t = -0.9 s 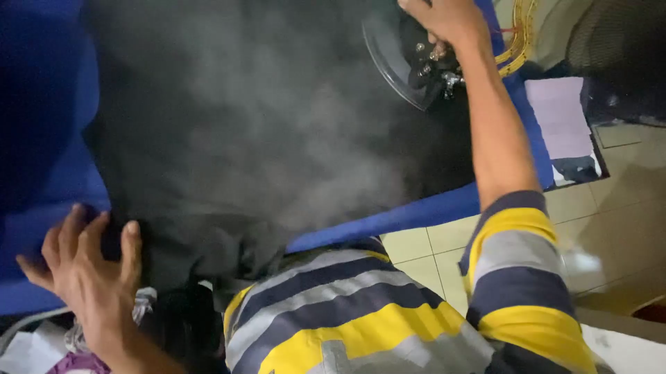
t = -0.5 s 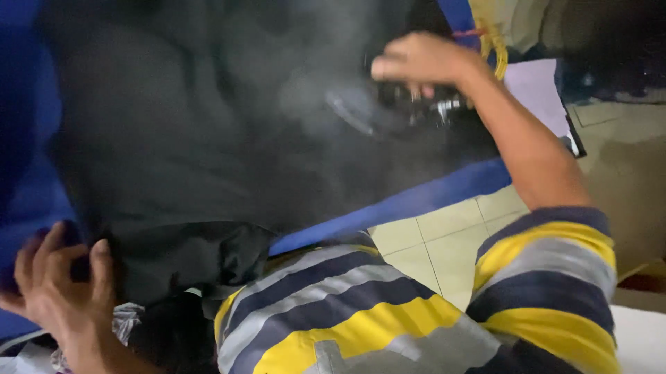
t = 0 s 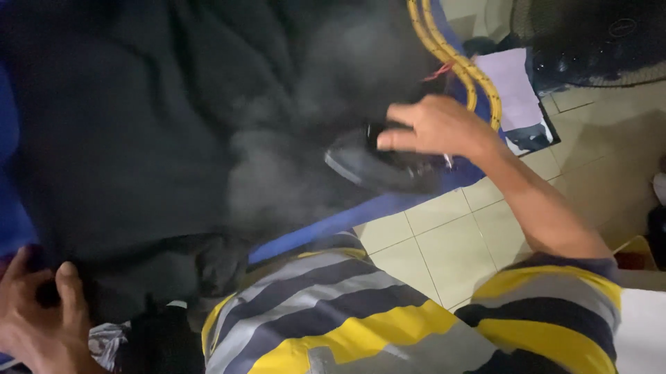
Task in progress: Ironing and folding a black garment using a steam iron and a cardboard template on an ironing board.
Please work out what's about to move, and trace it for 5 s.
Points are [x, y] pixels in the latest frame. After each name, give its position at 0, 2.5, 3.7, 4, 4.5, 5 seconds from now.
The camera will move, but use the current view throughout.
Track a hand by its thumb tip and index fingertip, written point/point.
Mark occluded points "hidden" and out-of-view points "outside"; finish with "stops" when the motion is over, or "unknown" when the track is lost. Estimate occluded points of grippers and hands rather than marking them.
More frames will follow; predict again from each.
black steam iron with yellow hose: [390, 158] [525, 81] stops
black T-shirt: [213, 130] [213, 130] [255, 149] [253, 144] [259, 147] [263, 144]
left hand: [65, 268]/[53, 274] [30, 261]/outside [182, 218]/[161, 179] [137, 160]/[121, 131] [112, 95]/[90, 58] [107, 91]/[85, 56]
right hand: [380, 142]/[401, 127] [457, 72]/[461, 41] [401, 79]/[393, 50] [408, 18]/[404, 7] [388, 13]/outside outside

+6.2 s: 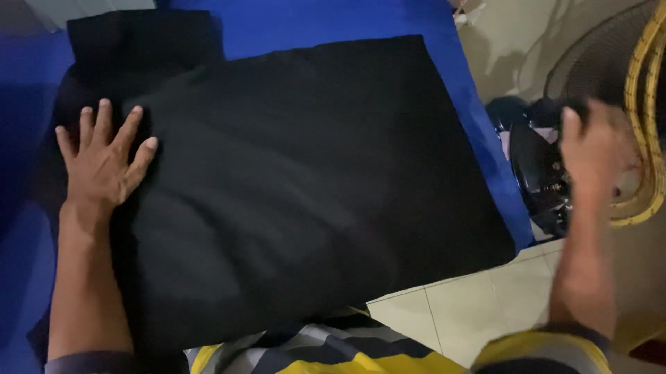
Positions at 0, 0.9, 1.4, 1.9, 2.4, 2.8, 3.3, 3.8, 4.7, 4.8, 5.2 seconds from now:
black steam iron with yellow hose: [549, 171] [476, 129] [266, 69] [266, 52] [385, 55] [421, 54] [421, 82] [407, 144] [112, 157] [79, 164] [28, 191]
black T-shirt: [281, 187] [282, 190] [262, 189] [255, 179] [264, 167] [264, 178] [248, 197] [226, 237] stops
left hand: [153, 143]/[137, 109] [188, 47]/[200, 34] [138, 32]/[124, 29] [118, 29]/[103, 18] [123, 32]/[110, 21] [122, 48]/[115, 39] [72, 86]/[50, 67] [58, 217]/[40, 179] [30, 197]/outside [11, 204]/outside [52, 301]/[25, 265]
right hand: [571, 109]/[591, 100] [487, 94]/[499, 109] [239, 29]/[271, 38] [238, 4]/[274, 16] [383, 0]/[404, 16] outside [426, 21]/[439, 54] [409, 96]/[425, 114] [50, 128]/[101, 112] [5, 137]/[65, 118] outside/[11, 138]

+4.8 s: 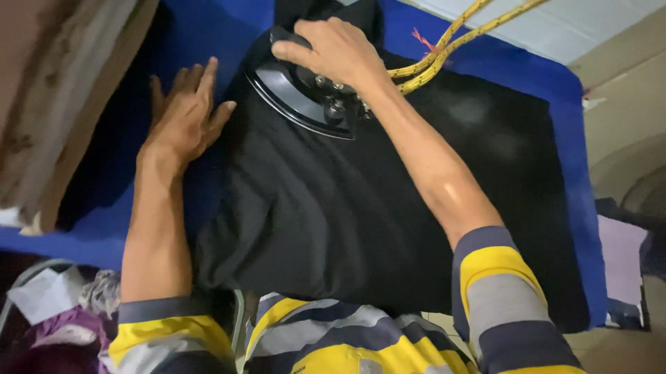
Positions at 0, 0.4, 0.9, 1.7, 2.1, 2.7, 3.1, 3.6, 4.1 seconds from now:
black steam iron with yellow hose: [307, 91] [270, 102] [240, 152] [226, 225] [290, 275] [467, 253] [597, 261] [522, 240] [326, 184]
left hand: [231, 103]/[214, 61] [238, 195]/[228, 157] [198, 258]/[194, 220] [189, 258]/[133, 234] [184, 264]/[135, 233] [183, 256]/[186, 216] [192, 260]/[185, 210] [247, 142]/[246, 110] [185, 108]/[178, 82]
right hand: [277, 48]/[310, 50] [240, 41]/[286, 51] [210, 107]/[254, 100] [195, 188]/[240, 159] [281, 243]/[301, 202] [471, 213]/[483, 207] [623, 216]/[619, 246] [525, 209]/[532, 222] [281, 152]/[315, 140]

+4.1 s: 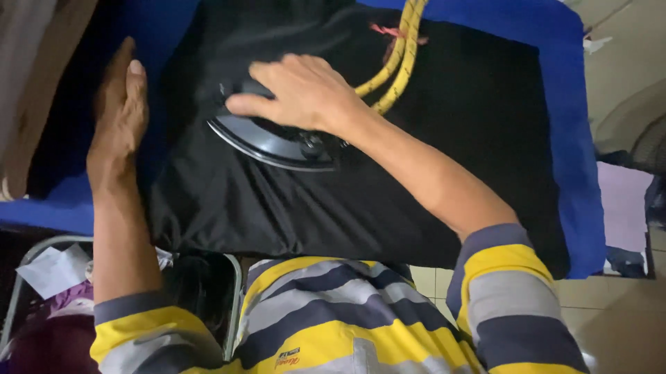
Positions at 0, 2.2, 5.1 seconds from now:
black steam iron with yellow hose: [276, 130] outside [576, 161]
black T-shirt: [354, 161] [372, 139] [365, 142]
left hand: [133, 66]/[130, 42] [200, 71]/[195, 37] [179, 187]/[173, 155]
right hand: [235, 104]/[275, 93] [519, 111]/[535, 78] [581, 122]/[592, 149]

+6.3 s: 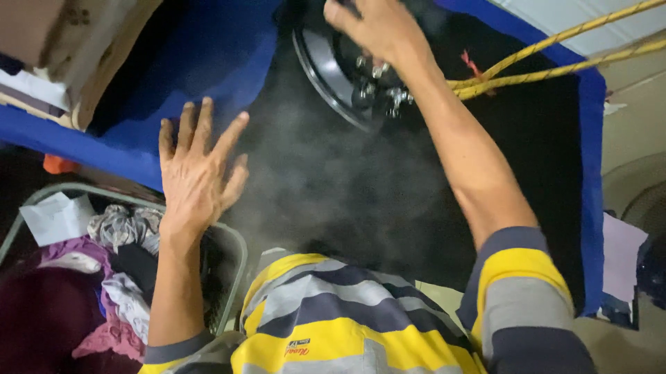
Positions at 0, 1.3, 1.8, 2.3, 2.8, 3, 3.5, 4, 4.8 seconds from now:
black steam iron with yellow hose: [349, 68] [608, 236] [640, 241] [653, 265] stops
gray cardboard folding template: hidden hidden hidden hidden outside outside outside [366, 122] [367, 118]
right hand: [331, 15]/[347, 5] [649, 205]/[645, 226] outside outside outside outside outside [383, 105]/[379, 72] [357, 148]/[346, 110]

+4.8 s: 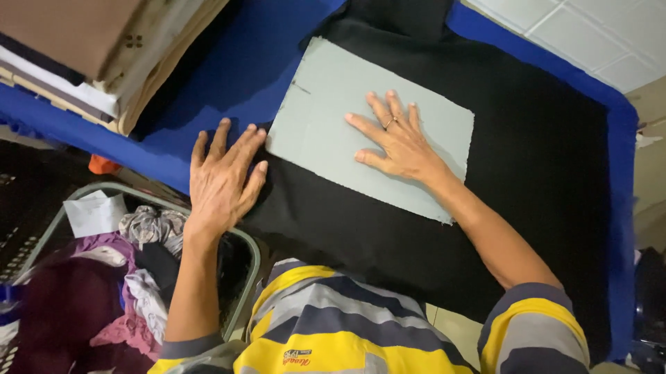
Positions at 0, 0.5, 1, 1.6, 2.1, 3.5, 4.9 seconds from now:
black T-shirt: [447, 229] [447, 229] [447, 229] [487, 212] [483, 231] [479, 170] [464, 171]
left hand: [265, 163]/[264, 131] [226, 156]/[224, 121] [229, 158]/[226, 124] [266, 254]/[266, 234] [273, 264]/[262, 253] [413, 105]/[414, 82] [434, 137]/[437, 134]
right hand: [357, 158]/[349, 121] [357, 167]/[348, 128] [359, 167]/[351, 129] [558, 291]/[573, 253] [564, 337]/[562, 308] [601, 228]/[606, 220] [609, 225]/[625, 205]

